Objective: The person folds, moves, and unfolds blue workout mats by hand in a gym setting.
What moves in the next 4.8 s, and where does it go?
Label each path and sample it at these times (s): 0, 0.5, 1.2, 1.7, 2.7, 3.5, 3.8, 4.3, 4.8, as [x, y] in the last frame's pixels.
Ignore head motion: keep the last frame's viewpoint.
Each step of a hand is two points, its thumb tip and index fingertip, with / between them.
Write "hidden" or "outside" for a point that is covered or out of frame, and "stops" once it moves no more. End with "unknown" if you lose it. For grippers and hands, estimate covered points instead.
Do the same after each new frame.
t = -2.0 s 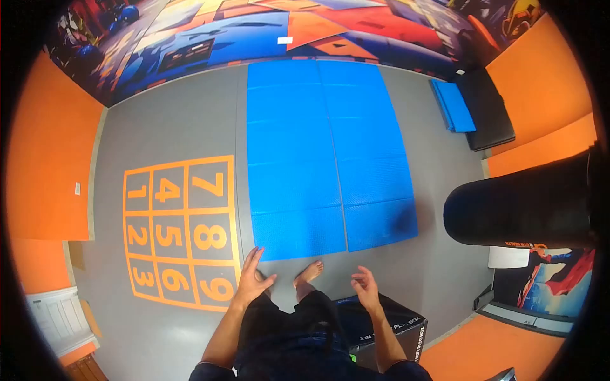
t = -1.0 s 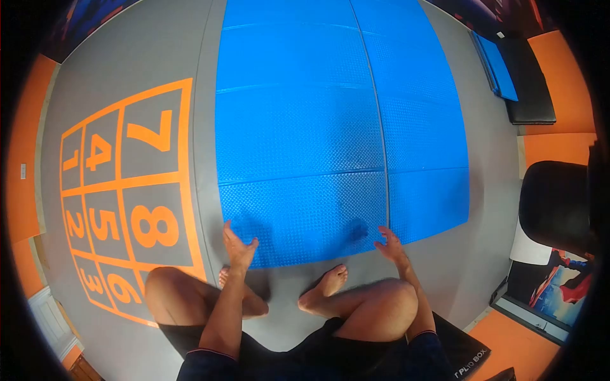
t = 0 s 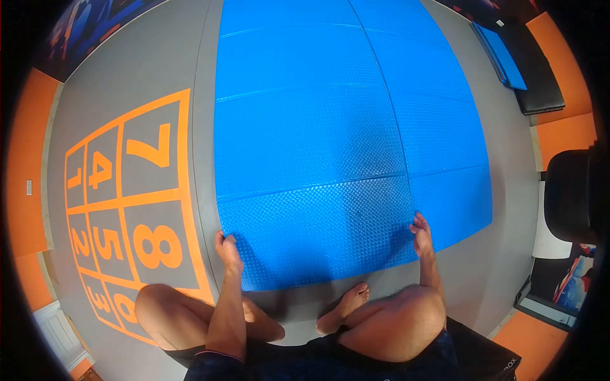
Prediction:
blue folding workout mat: [303, 86] [301, 89] [294, 86] [297, 93] [301, 140] [301, 148] [303, 142] [308, 137] [304, 135]
left hand: [232, 238]/[231, 233] [215, 236]/[210, 231] [192, 171]/[179, 147] [162, 157]/[161, 144] [216, 200]/[206, 189] [208, 198]/[203, 193] [202, 191]/[197, 186] [196, 181]/[167, 154] [193, 186]/[181, 161]
right hand: [411, 227]/[416, 213] [423, 223]/[425, 205] [433, 146]/[440, 123] [451, 132]/[454, 121] [391, 183]/[403, 168] [397, 194]/[398, 181] [409, 183]/[410, 169] [431, 158]/[439, 137] [426, 161]/[449, 130]

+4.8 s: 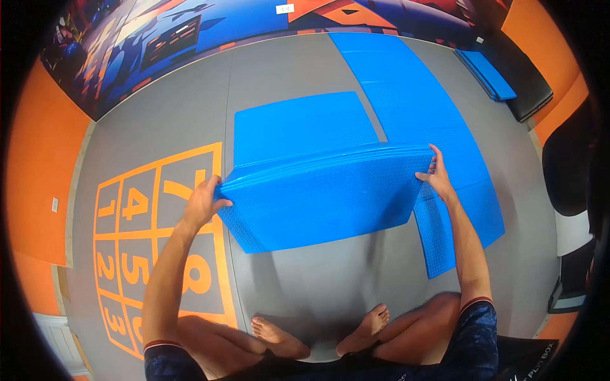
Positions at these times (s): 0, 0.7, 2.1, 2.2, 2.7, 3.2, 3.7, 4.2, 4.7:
blue folding workout mat: [319, 181] [317, 181] [313, 183] [310, 182] [309, 183] [317, 203] [318, 233] [317, 252] [319, 250]
left hand: [231, 205]/[222, 186] [244, 210]/[237, 187] [236, 196]/[222, 173] [229, 194]/[212, 173] [219, 188]/[195, 177] [231, 199]/[206, 186] [239, 233]/[226, 214] [239, 247]/[236, 233] [240, 244]/[228, 232]
right hand: [415, 177]/[430, 148] [387, 173]/[384, 155] [388, 162]/[395, 135] [393, 162]/[398, 137] [405, 168]/[417, 139] [406, 178]/[416, 154] [398, 204]/[406, 180] [392, 234]/[398, 209] [392, 228]/[394, 210]

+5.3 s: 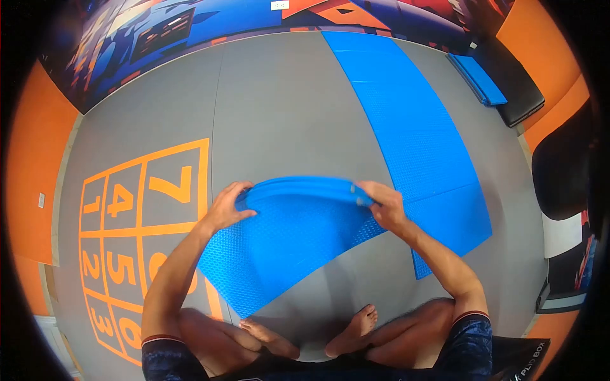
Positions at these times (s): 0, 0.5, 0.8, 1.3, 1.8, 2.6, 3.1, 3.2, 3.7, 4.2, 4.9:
blue folding workout mat: [286, 233] [270, 212] [286, 178] [296, 180] [312, 148] hidden hidden hidden hidden outside [498, 3]
left hand: [255, 218]/[253, 181] [234, 195]/[236, 177] [217, 163]/[222, 143] [225, 166]/[235, 152] [240, 173]/[254, 152] unknown
right hand: [364, 202]/[356, 187] [367, 202]/[363, 182] [384, 187]/[379, 186] [362, 223]/[353, 198] [427, 157]/[402, 107] unknown

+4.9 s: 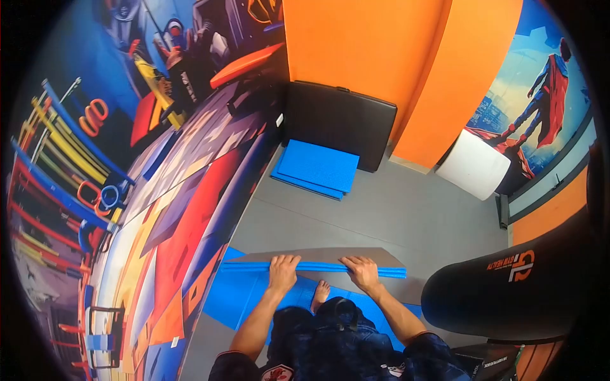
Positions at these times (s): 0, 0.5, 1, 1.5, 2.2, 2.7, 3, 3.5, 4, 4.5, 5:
blue folding workout mat: [316, 261] [318, 187] [310, 142] [316, 133] [317, 140] [313, 152] [310, 164] [304, 166] [312, 167] stops
left hand: [293, 267]/[299, 258] [298, 190]/[304, 182] [294, 141]/[301, 136] [304, 129]/[308, 127] [308, 136]/[311, 133] [303, 171]/[295, 177] [302, 174]/[299, 186] [300, 175]/[300, 180] [303, 171]/[299, 164] [297, 134]/[300, 124] [310, 141]/[323, 132]
right hand: [348, 268]/[342, 259] [344, 194]/[339, 185] [334, 152]/[331, 142] [334, 139]/[334, 135] [331, 146]/[332, 141] [333, 148]/[334, 141] [328, 156]/[328, 149] [327, 160]/[324, 153] [315, 162]/[321, 156] [334, 149]/[342, 143] [337, 163]/[352, 163]

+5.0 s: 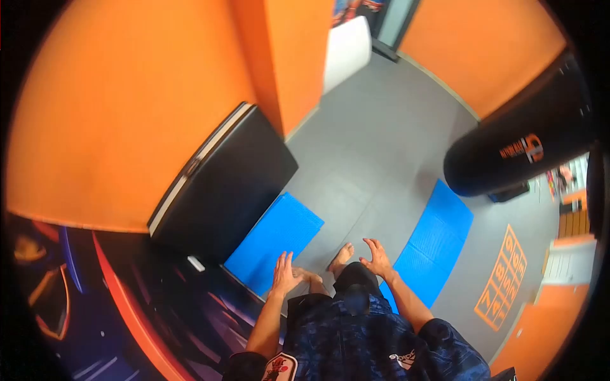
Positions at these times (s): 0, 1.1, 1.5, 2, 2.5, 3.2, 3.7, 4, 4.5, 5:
right hand: [362, 259]/[366, 239] [471, 272]/[481, 268] [497, 256]/[504, 254] [516, 267]/[521, 267] [530, 251]/[533, 247] [528, 234]/[528, 229] [525, 243]/[525, 236] [514, 251]/[513, 246] [483, 247]/[480, 245] [467, 242]/[463, 239]

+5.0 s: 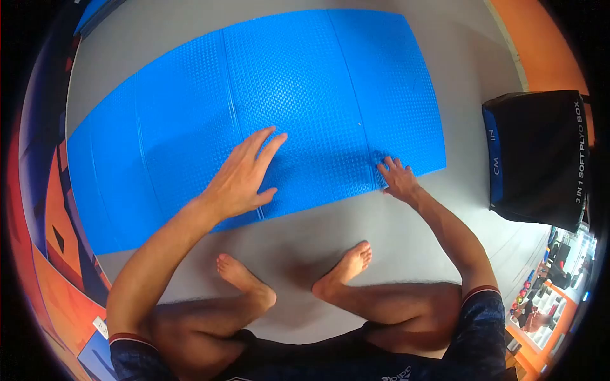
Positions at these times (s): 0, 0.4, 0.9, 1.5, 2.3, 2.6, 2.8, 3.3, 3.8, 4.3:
blue folding workout mat: [238, 122] [225, 127] [225, 122] [207, 124] [166, 133] [172, 128] [173, 130] [169, 136] [162, 144] [167, 134]
left hand: [273, 189]/[285, 136] [281, 195]/[303, 151] [315, 206]/[330, 147] [323, 190]/[331, 130] [167, 175]/[151, 143] [153, 192]/[136, 176] [160, 192]/[140, 178] [185, 203]/[164, 188] [191, 219]/[174, 199] [188, 229]/[162, 191]
right hand: [387, 190]/[380, 167] [384, 182]/[381, 173] [401, 166]/[394, 139] [370, 181]/[373, 132] [229, 221]/[195, 185] [259, 181]/[249, 144] [267, 177]/[258, 142] [271, 176]/[264, 142] [238, 170]/[246, 153] [252, 127]/[254, 119]

